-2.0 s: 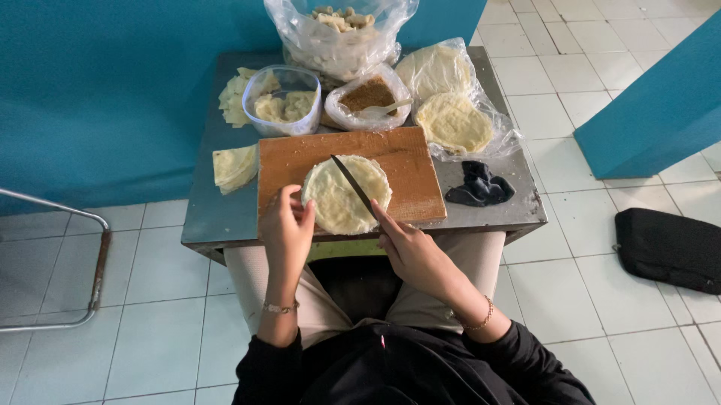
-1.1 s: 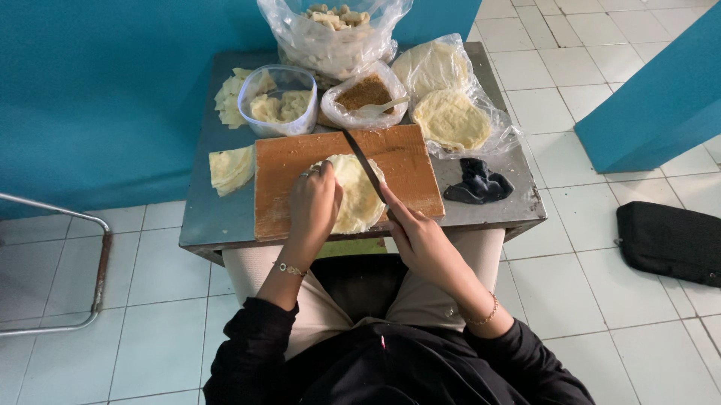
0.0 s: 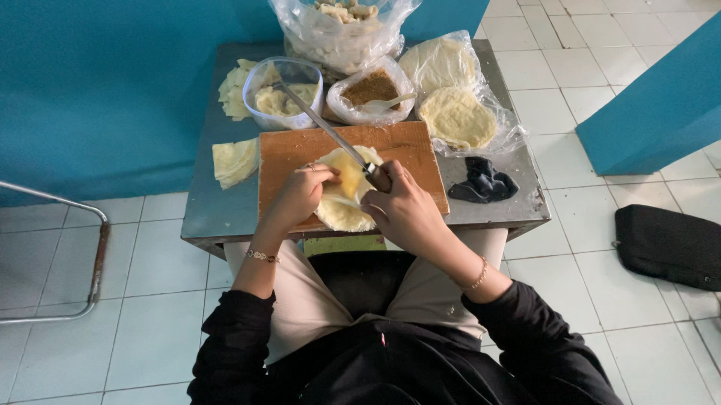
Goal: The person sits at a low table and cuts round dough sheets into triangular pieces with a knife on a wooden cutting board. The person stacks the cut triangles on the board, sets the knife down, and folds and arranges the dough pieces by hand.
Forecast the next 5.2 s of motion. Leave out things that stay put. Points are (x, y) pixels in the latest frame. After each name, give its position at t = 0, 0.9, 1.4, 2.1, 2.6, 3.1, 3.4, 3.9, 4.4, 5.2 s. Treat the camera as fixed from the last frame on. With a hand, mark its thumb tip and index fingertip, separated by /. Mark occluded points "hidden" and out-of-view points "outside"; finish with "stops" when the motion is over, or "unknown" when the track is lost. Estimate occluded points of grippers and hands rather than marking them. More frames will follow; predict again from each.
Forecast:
knife with wooden handle: (348, 149) (414, 203) (463, 157) (343, 139) (341, 148) (339, 145) (349, 138) (396, 128) (379, 152) (365, 189)
thin ragged dough sheet: (344, 196) (377, 227) (353, 219) (341, 205) (339, 225) (339, 214) (340, 206) (288, 165) (238, 71) (234, 89)
left hand: (319, 180)/(337, 176) (328, 189)/(343, 180) (351, 226)/(342, 202) (336, 221)/(338, 215) (330, 246)/(324, 242) (333, 280)/(328, 277) (334, 218)/(330, 210) (268, 160)/(268, 150) (221, 59)/(214, 61) (328, 182)/(312, 173)
right hand: (366, 213)/(368, 204) (429, 280)/(428, 268) (440, 257)/(444, 240) (349, 201)/(348, 173) (346, 206)/(347, 185) (347, 202)/(350, 192) (350, 197)/(352, 188) (378, 200)/(375, 189) (375, 217)/(362, 204) (384, 235)/(379, 187)

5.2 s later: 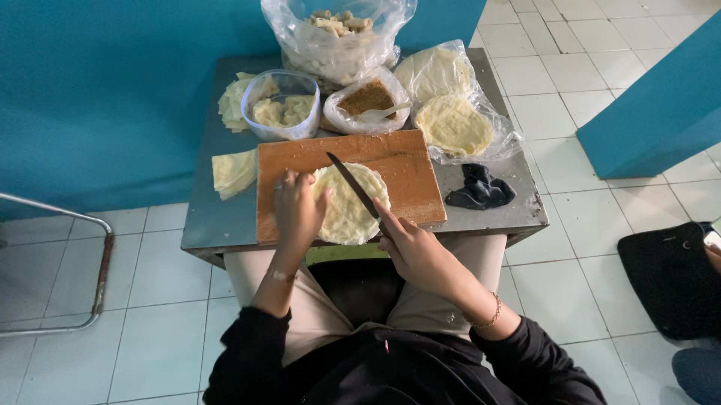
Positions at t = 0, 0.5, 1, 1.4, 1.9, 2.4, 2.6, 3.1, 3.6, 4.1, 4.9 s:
knife with wooden handle: (364, 198) (362, 190) (347, 193) (346, 192) (345, 187) (346, 187) (344, 184) (354, 198) (363, 213) (381, 232) (370, 223)
stack of pale dough sheets: (348, 204) (341, 183) stops
left hand: (327, 191)/(311, 182) (318, 156)/(306, 144) (315, 194)/(305, 175) (311, 199)/(303, 181) (331, 181)/(318, 158) (330, 181)/(314, 156) (332, 183)/(314, 157) (325, 181)/(314, 156) (324, 181)/(313, 155) (331, 180)/(316, 155) (320, 175)/(299, 173)
right hand: (383, 243)/(378, 196) (376, 234)/(374, 188) (363, 233)/(355, 190) (362, 230)/(355, 188) (357, 220)/(350, 179) (357, 219)/(352, 178) (359, 221)/(351, 177) (367, 229)/(360, 189) (379, 248)/(372, 205) (402, 280)/(394, 230) (390, 270)/(383, 219)

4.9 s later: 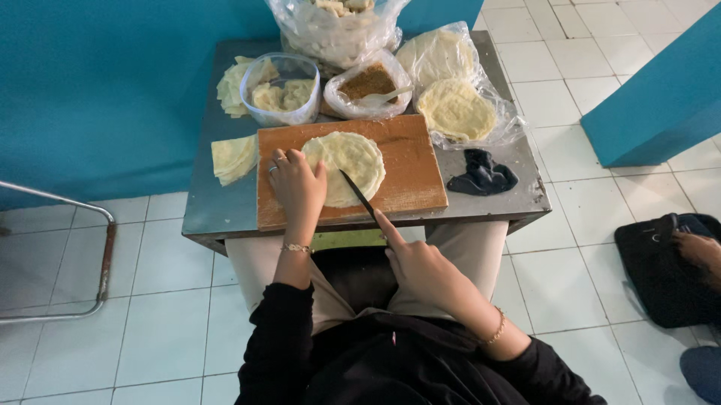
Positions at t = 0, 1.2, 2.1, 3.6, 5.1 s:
knife with wooden handle: (371, 210) (376, 210) (341, 174) (384, 99) (382, 104)
stack of pale dough sheets: (342, 169) (335, 162) (333, 169) (357, 160) (350, 158)
left hand: (321, 162)/(299, 160) (301, 147)/(289, 139) (298, 147)/(295, 151) (344, 151)/(343, 138) (329, 136)/(316, 126)
right hand: (391, 257)/(384, 206) (395, 246)/(388, 201) (350, 202)/(344, 162) (367, 166)/(380, 160) (361, 175)/(378, 164)

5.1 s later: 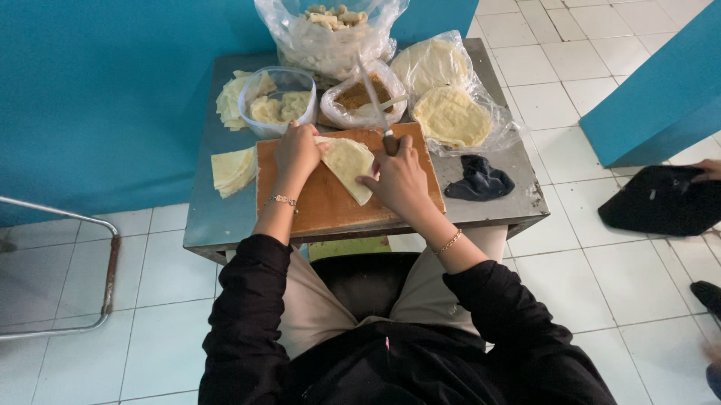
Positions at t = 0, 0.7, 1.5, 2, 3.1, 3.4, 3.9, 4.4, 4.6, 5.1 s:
knife with wooden handle: (380, 113) (356, 72) (383, 155) (358, 201) (347, 190) (346, 188) (349, 186) (351, 192) (367, 216) (353, 197)
stack of pale dough sheets: (349, 166) (357, 163) (338, 175) stops
left hand: (328, 145)/(315, 136) (352, 143)/(346, 131) (316, 175)/(309, 170) (338, 205)/(332, 187) (334, 188)/(323, 175) (336, 186)/(324, 169) (336, 183)/(325, 172) (337, 185)/(325, 172) (336, 186)/(327, 164) (328, 181)/(313, 168)
right hand: (361, 183)/(377, 171) (353, 156)/(348, 131) (390, 188)/(390, 147) (373, 244)/(365, 199) (363, 231)/(356, 188) (361, 226)/(354, 184) (363, 223)/(356, 182) (362, 226)/(357, 183) (387, 261)/(379, 211) (364, 228)/(357, 185)

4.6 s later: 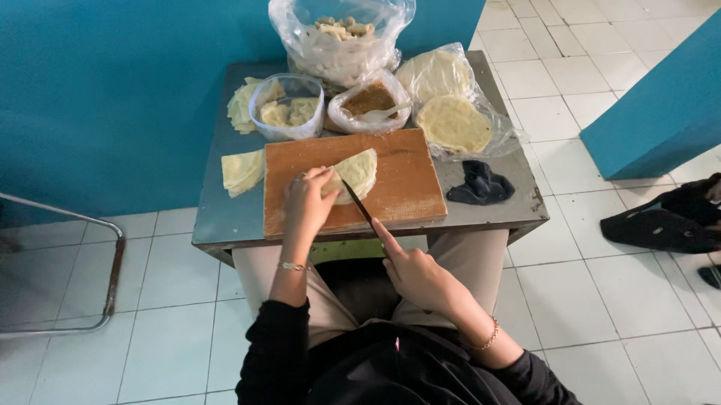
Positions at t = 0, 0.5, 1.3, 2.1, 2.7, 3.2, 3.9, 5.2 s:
knife with wooden handle: (370, 219) (356, 200) (430, 192) (432, 203) (433, 205) (438, 201) (438, 202) (379, 165)
stack of pale dough sheets: (348, 178) (344, 179) (357, 172) (357, 170) (356, 174) (356, 175) (229, 145) (239, 171)
left hand: (340, 191)/(331, 170) (331, 187)/(318, 174) (351, 155)/(339, 159) (352, 167)/(335, 158) (346, 169)/(344, 158) (352, 176)/(334, 168) (227, 134)/(222, 119) (283, 170)/(271, 154)
right hand: (388, 264)/(381, 215) (367, 231)/(361, 189) (432, 228)/(432, 181) (434, 234)/(438, 189) (435, 236)/(444, 188) (439, 236)/(448, 188) (440, 237)/(450, 189) (453, 105)/(461, 75)

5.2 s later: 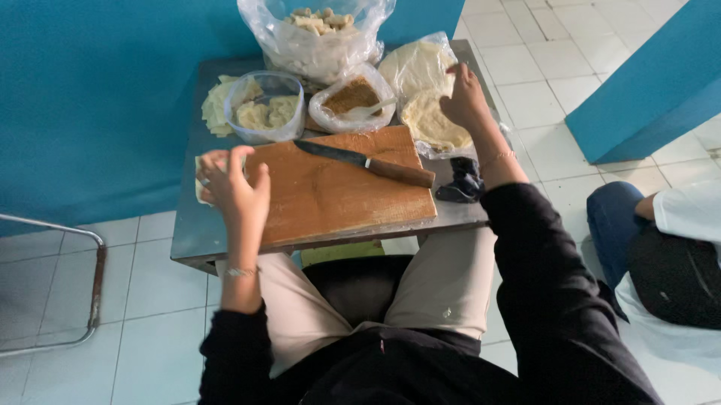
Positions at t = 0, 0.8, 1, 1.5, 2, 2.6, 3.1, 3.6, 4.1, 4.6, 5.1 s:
knife with wooden handle: (366, 163) (366, 163) (366, 163) (363, 158) (376, 160) (339, 130) (436, 33) (368, 165) (361, 181) (338, 187) (337, 189)
stack of round yellowish dough sheets: (437, 120) (404, 109) (340, 148) (330, 184) (332, 185) (329, 192) (335, 184) (332, 181) (335, 190) (331, 185) (331, 186)
thin bunch of round dough sheets: hidden hidden hidden hidden hidden (333, 161) (449, 113) (414, 134) stops
left hand: (266, 171)/(253, 156) (345, 166)/(338, 136) (283, 174)/(307, 152) (305, 178)/(301, 160) (296, 175)/(296, 162) (311, 149)/(320, 146) (308, 175)/(296, 166) (316, 158)/(310, 145) (314, 163)/(305, 147) (300, 158)/(295, 151) (304, 184)/(294, 168)
right hand: (439, 96)/(446, 65) (411, 81)/(413, 59) (356, 117)/(352, 99) (378, 181)/(370, 144) (400, 183)/(388, 157) (334, 173)/(350, 133) (435, 95)/(450, 49) (385, 194)/(373, 150) (379, 216)/(371, 174) (350, 219)/(344, 181) (351, 224)/(343, 184)

